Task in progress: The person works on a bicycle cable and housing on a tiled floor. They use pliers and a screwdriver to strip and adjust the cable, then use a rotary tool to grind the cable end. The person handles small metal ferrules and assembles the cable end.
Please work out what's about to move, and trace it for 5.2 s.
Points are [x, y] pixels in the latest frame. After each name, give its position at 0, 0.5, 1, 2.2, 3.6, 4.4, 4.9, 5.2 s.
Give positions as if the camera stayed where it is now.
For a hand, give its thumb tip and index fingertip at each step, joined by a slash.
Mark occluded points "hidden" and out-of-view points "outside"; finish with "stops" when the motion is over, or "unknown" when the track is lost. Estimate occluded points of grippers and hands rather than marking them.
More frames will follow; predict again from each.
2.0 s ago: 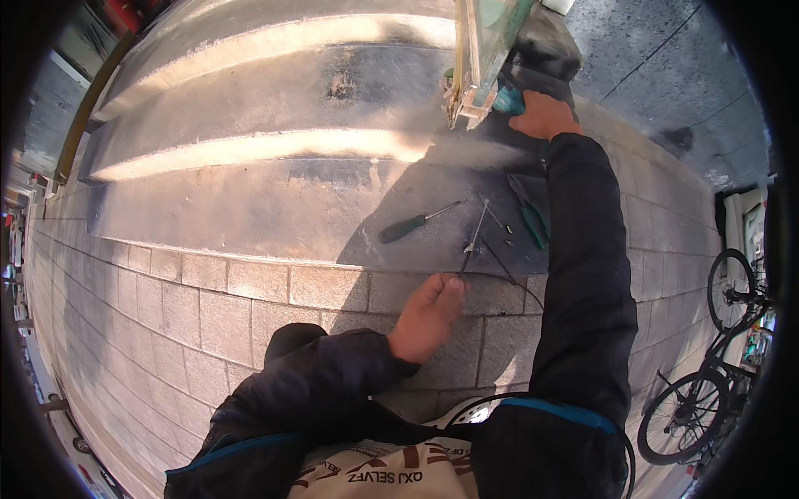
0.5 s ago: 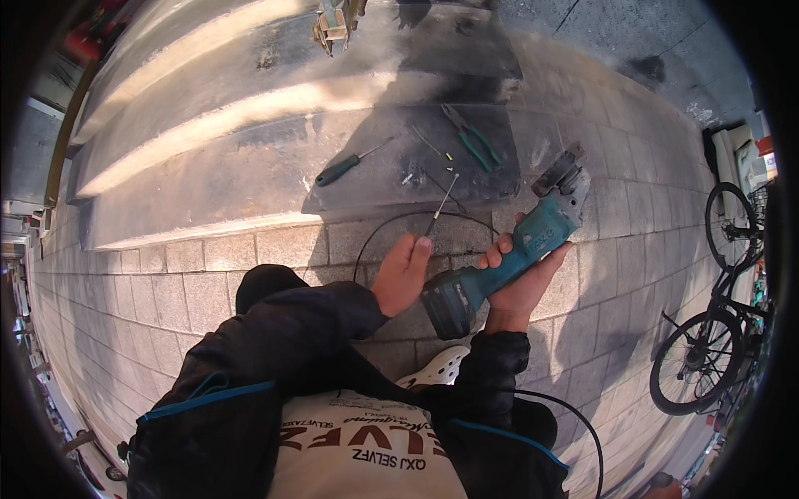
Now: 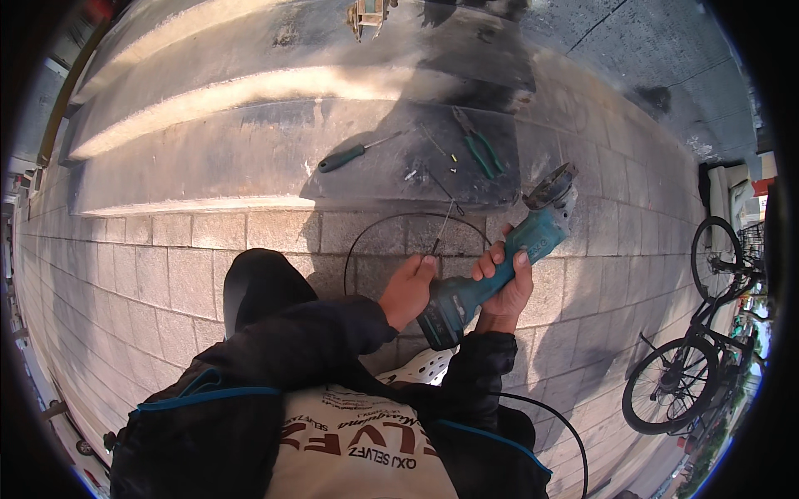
teal cordless angle grinder: [506, 262] [498, 253] [459, 253] [452, 250] stops
black bicycle cable with housing: [371, 226] [362, 227] [346, 223] [340, 225] stops
left hand: [430, 257]/[433, 276] [428, 239]/[434, 243] [423, 221]/[430, 219] [427, 230]/[434, 232] stops
right hand: [521, 252]/[507, 227] [484, 247]/[489, 247] [448, 252]/[451, 253] [438, 254]/[444, 253] [436, 254]/[437, 256] stops

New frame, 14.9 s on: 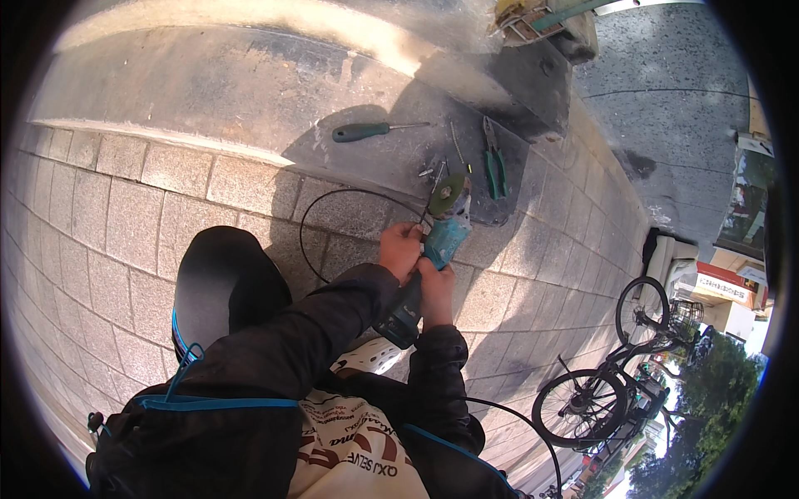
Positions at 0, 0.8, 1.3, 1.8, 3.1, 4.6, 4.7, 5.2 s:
teal cordless angle grinder: [434, 257] [434, 256] [435, 255] [463, 265] [476, 297] [495, 297] stops
black bicycle cable with housing: [318, 197] [319, 198] [318, 197] [321, 197] [412, 224] [326, 196] stops
green-handled screwdriver: [380, 128] [380, 128] [380, 128] [380, 128] [380, 128] [380, 128] [380, 128] [407, 125]
left hand: [419, 226]/[422, 230] [419, 229]/[423, 232] [418, 226]/[423, 232] [418, 226]/[421, 228] [442, 227]/[445, 228] [407, 215]/[413, 216] stops

